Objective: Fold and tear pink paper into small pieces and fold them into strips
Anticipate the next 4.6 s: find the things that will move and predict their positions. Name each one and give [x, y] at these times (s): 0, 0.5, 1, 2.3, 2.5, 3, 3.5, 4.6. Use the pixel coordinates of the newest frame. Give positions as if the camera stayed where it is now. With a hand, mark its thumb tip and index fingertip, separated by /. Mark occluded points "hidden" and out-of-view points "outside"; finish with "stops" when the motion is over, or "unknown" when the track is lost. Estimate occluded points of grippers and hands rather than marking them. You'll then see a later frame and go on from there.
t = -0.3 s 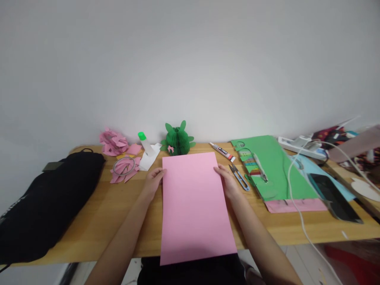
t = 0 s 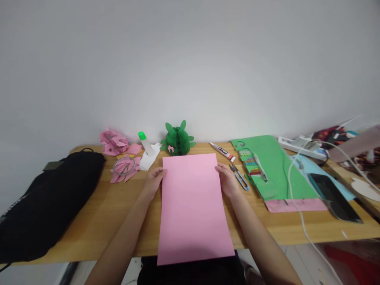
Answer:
pink paper sheet: [193, 204] [191, 198] [197, 209] [185, 198] [184, 199] [179, 197] [183, 202] [185, 201]
right hand: [215, 166]/[214, 165] [208, 176]/[206, 173] [209, 177]/[209, 175] [217, 166]/[195, 169] [206, 163]/[197, 160] [184, 150]/[194, 136] [181, 138]/[180, 134] [210, 169]/[211, 165]

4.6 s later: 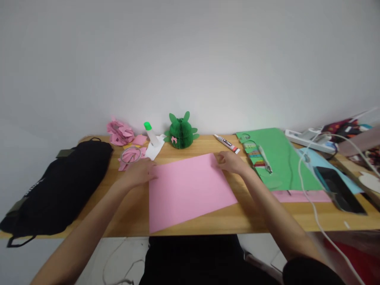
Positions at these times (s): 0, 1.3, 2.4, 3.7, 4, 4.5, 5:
pink paper sheet: [189, 190] [189, 191] [188, 189] [195, 191] [199, 187] [198, 172] [193, 176]
left hand: [157, 174]/[157, 166] [156, 179]/[156, 167] [192, 170]/[182, 144] [187, 166]/[183, 161] [185, 163]/[181, 153] [180, 149]/[165, 135] [182, 152]/[172, 137]
right hand: [214, 160]/[215, 156] [208, 173]/[211, 157] [201, 156]/[200, 154] [205, 161]/[208, 168] [210, 154]/[210, 158] [232, 134]/[231, 136] [234, 134]/[239, 130]

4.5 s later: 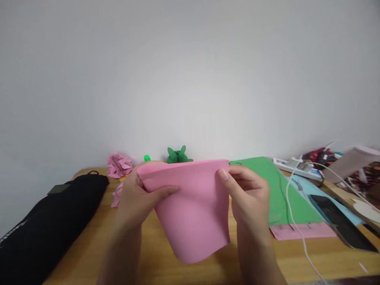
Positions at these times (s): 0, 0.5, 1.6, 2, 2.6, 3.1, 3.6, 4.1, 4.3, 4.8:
left hand: [177, 184]/[164, 170] [178, 187]/[170, 173] [177, 188]/[170, 175] [176, 189]/[169, 176] [177, 190]/[170, 176] [179, 189]/[173, 177] [178, 191]/[171, 178] [176, 192]/[171, 176] [178, 193]/[173, 177] [170, 180]/[166, 180]
right hand: [218, 172]/[218, 173] [220, 171]/[222, 169] [222, 169]/[222, 169] [222, 169]/[223, 169] [222, 167]/[223, 167] [223, 169]/[224, 168] [224, 171]/[223, 168] [225, 172]/[224, 169] [225, 172]/[224, 171] [221, 175]/[220, 173]

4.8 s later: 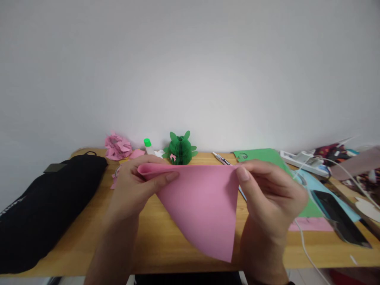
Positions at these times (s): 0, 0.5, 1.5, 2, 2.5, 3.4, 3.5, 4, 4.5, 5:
pink paper sheet: [201, 203] [167, 210] [189, 237] [191, 236] stops
left hand: [175, 172]/[170, 171] [172, 168]/[167, 157] outside/[227, 270] [220, 253]/[217, 226] [217, 243]/[216, 220] [217, 244]/[219, 219] [217, 245]/[219, 219] [218, 246]/[217, 221] [218, 246]/[215, 214] [201, 244]/[198, 211]
right hand: [237, 172]/[240, 170] [220, 194]/[221, 199] [233, 271]/[230, 279] [232, 270]/[230, 279] [231, 269]/[229, 279] [218, 223]/[216, 208] [219, 223]/[216, 208] [219, 223]/[220, 208] [222, 222]/[221, 207] [223, 221]/[221, 208]

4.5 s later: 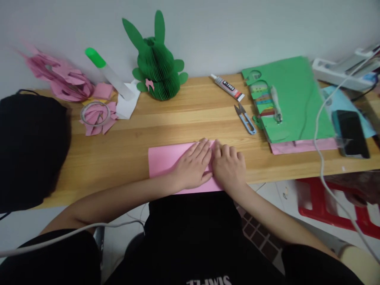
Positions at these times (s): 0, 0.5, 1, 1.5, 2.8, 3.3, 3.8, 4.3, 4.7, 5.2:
pink paper sheet: [185, 167] [188, 167] [187, 168] [188, 166] [185, 170] [192, 160] [193, 111] [185, 102] stops
left hand: [212, 173]/[211, 148] [196, 173]/[192, 147] [164, 173]/[157, 147] [165, 171]/[157, 148] [182, 145]/[182, 148] [188, 132]/[190, 141] [174, 99]/[174, 110] [172, 89]/[172, 108] [161, 90]/[167, 105] [158, 92]/[163, 108]
right hand: [218, 154]/[218, 141] [219, 153]/[218, 141] [219, 153]/[217, 142] [219, 152]/[218, 141] [205, 182]/[208, 184] [198, 135]/[195, 138] [223, 99]/[216, 106] [197, 90]/[191, 87] [214, 88]/[209, 99] [254, 72]/[247, 72]

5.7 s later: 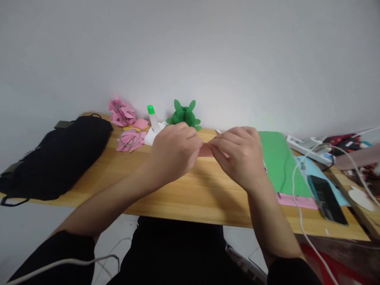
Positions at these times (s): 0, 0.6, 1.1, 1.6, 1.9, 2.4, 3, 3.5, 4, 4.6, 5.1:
pink paper sheet: [205, 150] [215, 137] [209, 164] [207, 173] [204, 160] [196, 174] [212, 177] [216, 173] [204, 163] [203, 172] [190, 181]
left hand: [197, 141]/[191, 153] [155, 131]/[155, 137] [176, 138]/[176, 146] [192, 150]/[192, 155] [204, 161]/[195, 166] [213, 176]/[205, 173] [197, 159]/[202, 151] [192, 155]/[201, 148] [201, 158]/[199, 158] [213, 165]/[200, 181] [154, 148]/[152, 152]
right hand: [212, 141]/[211, 148] [242, 139]/[240, 142] [226, 154]/[225, 157] [227, 170]/[228, 170] [210, 176]/[210, 163] [197, 186]/[193, 165] [238, 170]/[235, 166] [241, 176]/[240, 177] [215, 184]/[220, 165] [202, 194]/[202, 168] [225, 165]/[226, 162]

